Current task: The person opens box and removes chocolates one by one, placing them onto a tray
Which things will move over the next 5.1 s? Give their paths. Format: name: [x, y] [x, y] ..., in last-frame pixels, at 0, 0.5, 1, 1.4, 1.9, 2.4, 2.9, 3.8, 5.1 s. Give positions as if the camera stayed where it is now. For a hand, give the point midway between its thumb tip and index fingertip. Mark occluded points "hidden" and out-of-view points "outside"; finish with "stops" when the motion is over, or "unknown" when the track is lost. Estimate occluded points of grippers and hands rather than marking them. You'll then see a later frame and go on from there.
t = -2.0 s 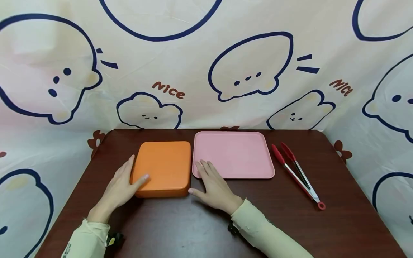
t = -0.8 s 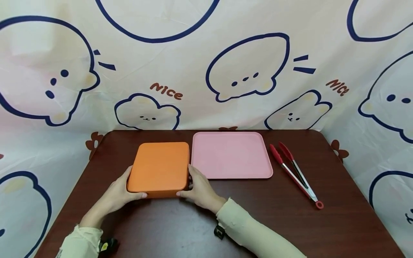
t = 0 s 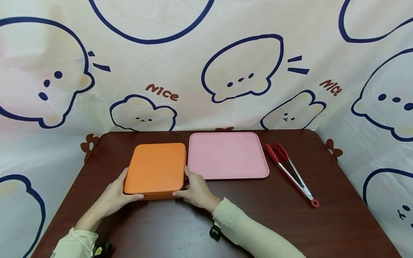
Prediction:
orange box lid: [156, 168] [156, 167] [156, 166] [157, 165] [157, 162] [161, 157] [164, 156] [170, 167] [179, 193]
left hand: [135, 178] [134, 178] [135, 177] [134, 175] [134, 170] [136, 167] [135, 161] [142, 166] [148, 188]
right hand: [175, 179] [175, 178] [174, 174] [175, 174] [177, 170] [182, 162] [187, 160] [194, 169] [203, 188]

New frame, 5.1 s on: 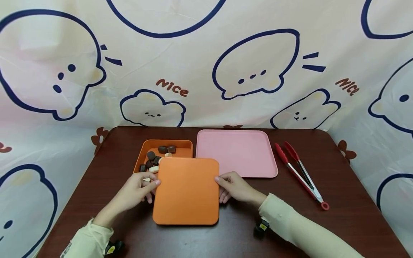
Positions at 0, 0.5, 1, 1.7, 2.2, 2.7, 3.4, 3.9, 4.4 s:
orange box lid: [187, 190] [199, 197] [213, 204] [219, 206] stops
left hand: [157, 183] [169, 190] [181, 197] [188, 198] [189, 201] [188, 199] [174, 181] [149, 155] [135, 151]
right hand: [211, 186] [221, 189] [235, 197] [242, 199] [241, 199] [243, 198] [259, 180] [280, 163] [292, 170]

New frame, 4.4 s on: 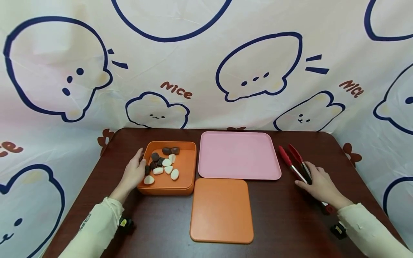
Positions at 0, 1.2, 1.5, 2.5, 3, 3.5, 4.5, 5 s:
red-tipped metal tongs: [303, 173] [301, 162] [288, 159] [255, 160] [239, 162] [223, 164] [191, 173] [188, 172]
right hand: [295, 171] [297, 167] [283, 165] [251, 165] [235, 166] [220, 169] [193, 178] [190, 178]

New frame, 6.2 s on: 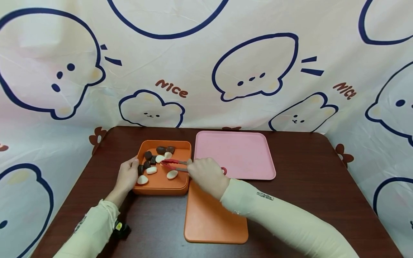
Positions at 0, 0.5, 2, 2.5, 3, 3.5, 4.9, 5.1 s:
red-tipped metal tongs: [183, 166] [190, 170] [185, 174] [185, 170] [190, 164] [204, 155] [223, 143] [223, 144]
oval white chocolate: [172, 174] [172, 174] [172, 174] [178, 171] [165, 168] [178, 154] [203, 138] [203, 138]
right hand: [188, 168] [197, 172] [192, 171] [192, 170] [193, 173] [203, 161] [220, 148] [219, 148]

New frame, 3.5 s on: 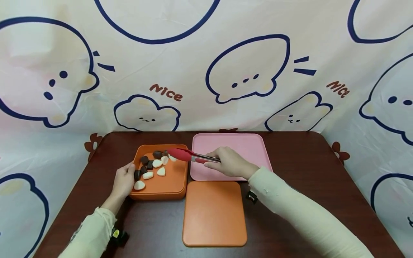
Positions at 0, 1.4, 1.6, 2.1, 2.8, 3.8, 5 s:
red-tipped metal tongs: [200, 158] [219, 145] [219, 146] [220, 146] [225, 143] [215, 147] [190, 170]
oval white chocolate: [172, 158] [198, 141] [198, 141] [199, 141] [202, 140] stops
right hand: [199, 164] [216, 150] [215, 150] [217, 151] [222, 149] [214, 153] [191, 175]

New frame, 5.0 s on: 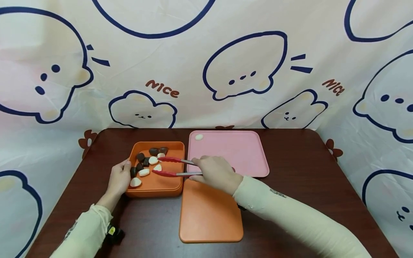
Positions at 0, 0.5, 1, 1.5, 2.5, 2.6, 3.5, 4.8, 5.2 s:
red-tipped metal tongs: [187, 168] [183, 172] [180, 169] [180, 168] [188, 166] [190, 165] [209, 156] [222, 143] [225, 144]
triangular white chocolate: [157, 168] [157, 168] [157, 168] [162, 167] [163, 161] [165, 159] [183, 145] hidden hidden
right hand: [188, 172] [182, 178] [181, 173] [183, 173] [191, 171] [193, 170] [209, 162] [219, 151] [223, 151]

